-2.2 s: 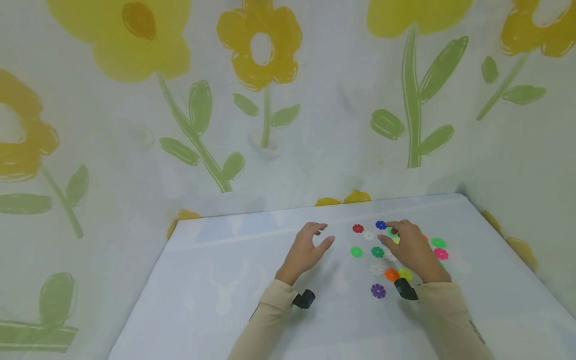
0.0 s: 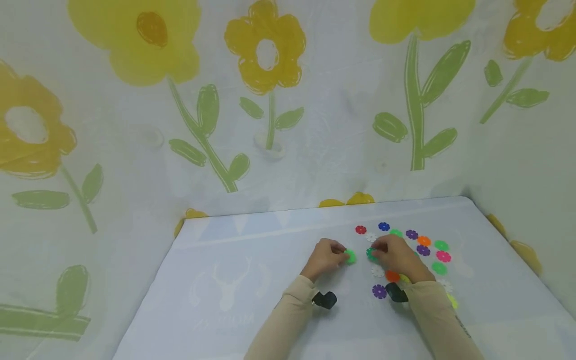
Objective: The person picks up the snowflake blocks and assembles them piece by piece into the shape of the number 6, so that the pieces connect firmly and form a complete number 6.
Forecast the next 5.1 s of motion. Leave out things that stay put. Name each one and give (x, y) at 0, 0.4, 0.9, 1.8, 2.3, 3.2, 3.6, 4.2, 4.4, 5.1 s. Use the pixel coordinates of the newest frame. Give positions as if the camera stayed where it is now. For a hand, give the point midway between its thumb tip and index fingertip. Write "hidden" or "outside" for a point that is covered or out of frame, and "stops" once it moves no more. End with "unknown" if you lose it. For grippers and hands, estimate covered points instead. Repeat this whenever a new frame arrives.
light green snowflake block: (350, 257) (331, 253) (314, 256) stops
dark green snowflake block: (371, 255) (352, 251) (331, 254) (318, 250) stops
left hand: (348, 257) (328, 255) (311, 260) stops
right hand: (371, 254) (352, 253) (333, 257) (319, 253) stops

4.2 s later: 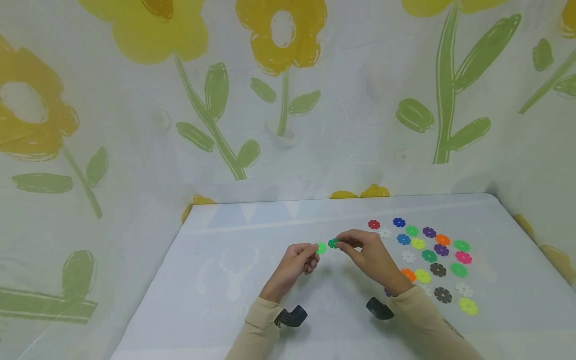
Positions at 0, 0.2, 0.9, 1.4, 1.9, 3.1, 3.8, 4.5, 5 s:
yellow snowflake block: (418, 243) (418, 243) (418, 243) (418, 243) (418, 243) hidden (418, 243) (366, 238) (346, 244)
right hand: (334, 246) (333, 248) (332, 250) (329, 252) (331, 249) (402, 240) (420, 247) (368, 235) (348, 241)

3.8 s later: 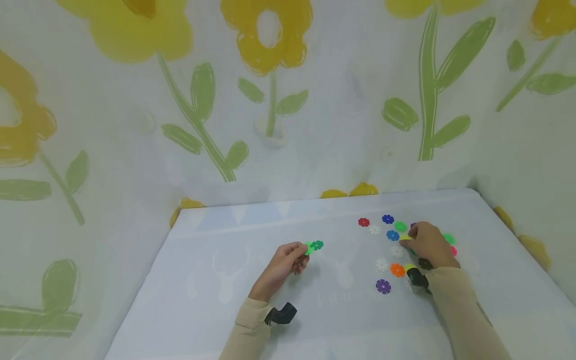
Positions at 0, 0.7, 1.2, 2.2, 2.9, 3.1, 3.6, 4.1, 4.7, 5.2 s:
light green snowflake block: (310, 248) (312, 249) (313, 249) (317, 253) (322, 255) (324, 258) (326, 279) stops
dark green snowflake block: (318, 245) (319, 246) (320, 246) (324, 249) (327, 248) (328, 251) (323, 267) stops
yellow snowflake block: (406, 238) (356, 235) (336, 242) (334, 246) (333, 241) (334, 242) (324, 257) stops
left hand: (306, 253) (309, 254) (310, 254) (316, 258) (321, 261) (324, 265) (324, 259) stops
right hand: (408, 242) (358, 232) (339, 239) (334, 244) (334, 240) (333, 239) (324, 252) (364, 225) (391, 234) (389, 236)

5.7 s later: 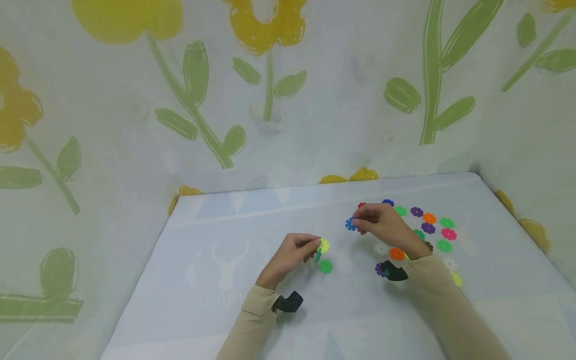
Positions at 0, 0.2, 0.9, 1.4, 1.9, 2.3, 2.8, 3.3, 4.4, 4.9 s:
dark green snowflake block: (319, 254) (318, 254) (313, 240) (311, 237) stops
yellow snowflake block: (324, 245) (324, 245) (312, 230) (309, 227) (308, 226) stops
light blue snowflake block: (350, 224) (344, 227) (329, 237) (324, 243) (320, 246) (319, 243) (317, 241) (314, 242) stops
left hand: (321, 244) (321, 243) (308, 230) (305, 228) stops
right hand: (352, 224) (346, 227) (330, 235) (325, 243) (321, 247) (320, 245) (319, 244) (316, 244) stops

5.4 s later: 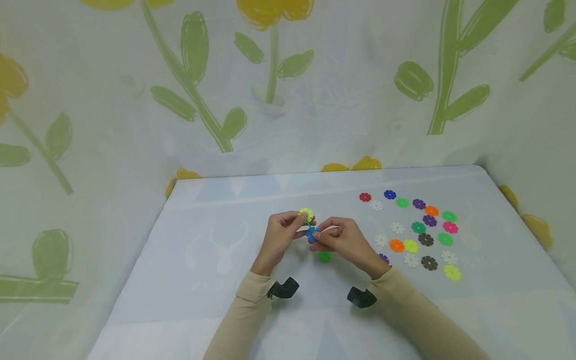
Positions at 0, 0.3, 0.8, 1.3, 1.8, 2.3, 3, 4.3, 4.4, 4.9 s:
dark green snowflake block: (310, 225) (308, 227) (311, 233) (317, 236) (317, 240) stops
yellow snowflake block: (307, 215) (307, 217) (312, 222) (315, 226) (318, 230) (318, 231) stops
light blue snowflake block: (312, 235) (310, 237) (310, 243) (318, 247) (319, 251) (319, 252) (322, 256) (317, 257) stops
orange snowflake block: (431, 210) (431, 210) (432, 210) (433, 210) (430, 212) (368, 205) (333, 224) (327, 231) (328, 229) (327, 226)
left hand: (308, 217) (306, 218) (311, 222) (314, 225) (316, 230) stops
right hand: (313, 235) (339, 215) (406, 193) (435, 211) (431, 211) (369, 204) (333, 225) (327, 231) (326, 229) (361, 201)

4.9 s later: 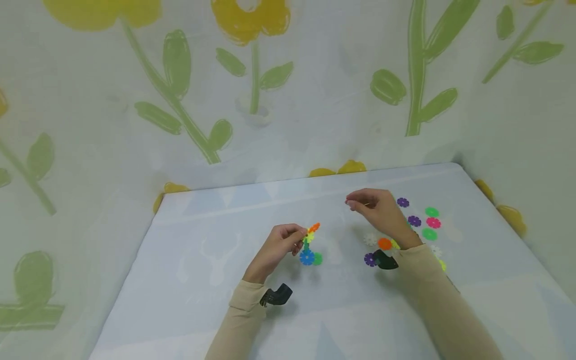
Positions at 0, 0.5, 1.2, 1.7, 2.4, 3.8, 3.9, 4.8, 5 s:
dark green snowflake block: (306, 246) (306, 246) (306, 245) (305, 245) (305, 246) (307, 249) (307, 249) (311, 252) (321, 256)
yellow snowflake block: (310, 237) (310, 237) (309, 236) (309, 236) (309, 235) (311, 239) (311, 239) (313, 242) (319, 248)
light blue snowflake block: (307, 257) (307, 257) (306, 257) (305, 257) (305, 257) (307, 260) (307, 260) (313, 263) (326, 266)
orange snowflake block: (314, 228) (314, 228) (313, 227) (312, 227) (312, 226) (316, 230) (316, 231) (317, 233) (319, 239)
light green snowflake block: (432, 212) (432, 212) (431, 212) (430, 213) (390, 200) (327, 224) (327, 225) stops
right hand: (347, 202) (419, 186) (436, 210) (433, 212) (391, 196) (326, 221) (325, 222) stops

